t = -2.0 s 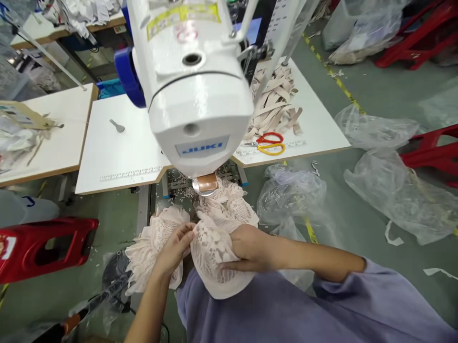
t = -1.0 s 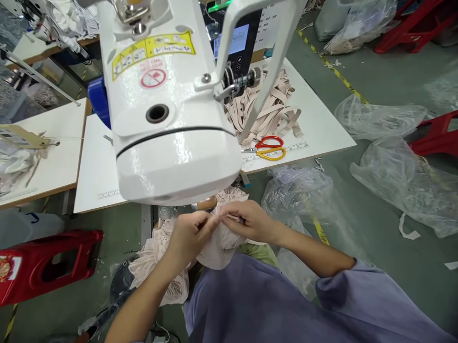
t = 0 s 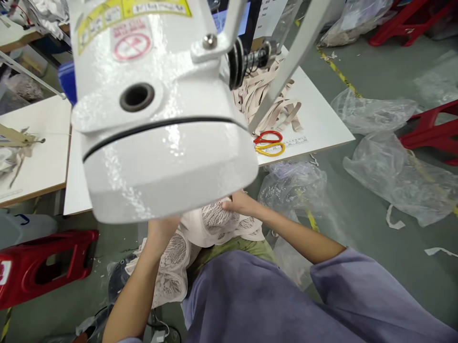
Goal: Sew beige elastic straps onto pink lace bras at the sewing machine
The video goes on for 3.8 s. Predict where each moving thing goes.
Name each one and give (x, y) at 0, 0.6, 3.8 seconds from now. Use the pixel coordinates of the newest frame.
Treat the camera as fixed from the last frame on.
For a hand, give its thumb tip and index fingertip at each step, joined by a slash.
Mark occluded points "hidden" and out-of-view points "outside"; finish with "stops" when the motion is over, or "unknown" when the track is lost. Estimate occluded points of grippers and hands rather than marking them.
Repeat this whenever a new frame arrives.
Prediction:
pink lace bra: (215, 219) (219, 213) (199, 219)
right hand: (218, 209)/(207, 186) (249, 217)/(242, 219) unknown

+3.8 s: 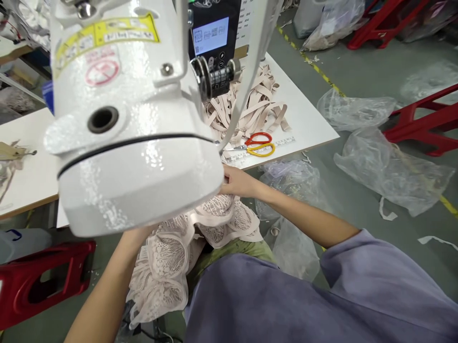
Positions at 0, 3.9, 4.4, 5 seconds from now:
pink lace bra: (195, 224) hidden hidden (176, 264)
pink lace bra: hidden (265, 229) (265, 229) (263, 263)

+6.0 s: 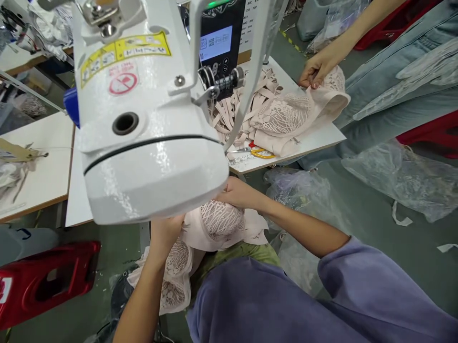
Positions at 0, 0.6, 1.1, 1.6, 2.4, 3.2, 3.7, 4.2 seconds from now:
pink lace bra: (218, 222) (215, 218) (224, 220) (246, 248) hidden (273, 332) stops
pink lace bra: (301, 112) (301, 112) (301, 112) (312, 107) (250, 249) (216, 247) (210, 239) (204, 230)
left hand: (185, 205)/(180, 221) (179, 207)/(177, 215) (185, 210)/(183, 209) (211, 242)/(207, 239) (235, 239)/(232, 230) (208, 249)/(188, 256) (188, 234)/(164, 234) (184, 223)/(159, 223)
right hand: (205, 198)/(214, 201) (228, 229)/(215, 214) (242, 220)/(236, 214) (320, 116)/(318, 115) (233, 242)/(222, 225) (223, 252)/(227, 247) (225, 239)/(229, 232) (221, 231)/(226, 222)

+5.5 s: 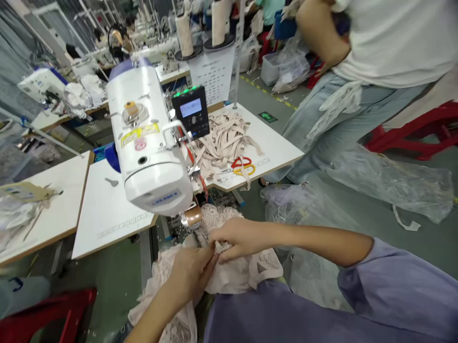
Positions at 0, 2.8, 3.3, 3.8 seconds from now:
pink lace bra: (218, 267) (197, 220) (198, 220) (203, 225)
right hand: (220, 262)/(213, 250) (198, 208)/(204, 206) (203, 206)/(209, 204) (209, 212)/(209, 214)

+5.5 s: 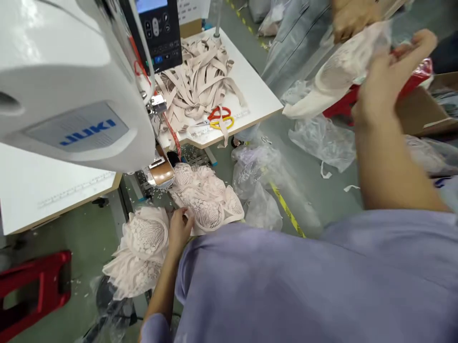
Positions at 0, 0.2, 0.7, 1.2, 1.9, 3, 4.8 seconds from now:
pink lace bra: (208, 212) (208, 210) (223, 216) (209, 216) (189, 205) (193, 226) (164, 190)
pink lace bra: (343, 69) (343, 52) hidden hidden hidden hidden hidden
left hand: (192, 214)/(188, 209) (194, 215)/(192, 209) (228, 215)/(225, 213) (205, 219)/(197, 226) (167, 206)/(171, 206) (182, 209)/(182, 219) unknown
right hand: (355, 70)/(366, 53) (237, 184)/(235, 169) (229, 212)/(229, 215) (147, 30)/outside (196, 140)/(199, 153) (205, 248)/(200, 247) (164, 168)/(174, 163)

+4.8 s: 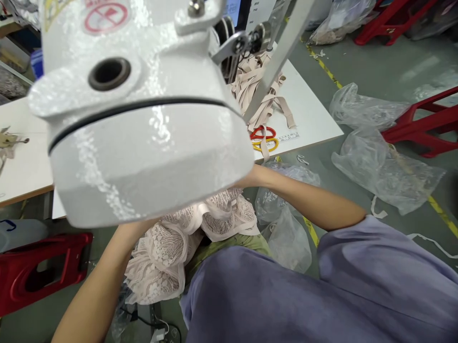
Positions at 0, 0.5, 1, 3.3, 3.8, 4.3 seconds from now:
pink lace bra: (197, 212) (192, 219) (194, 213) (205, 211) (208, 207) (214, 207)
right hand: (203, 192)/(212, 186) (203, 192)/(210, 184) (214, 183)/(206, 172) (202, 190)/(216, 193) (222, 191)/(231, 198) (256, 191)/(253, 195)

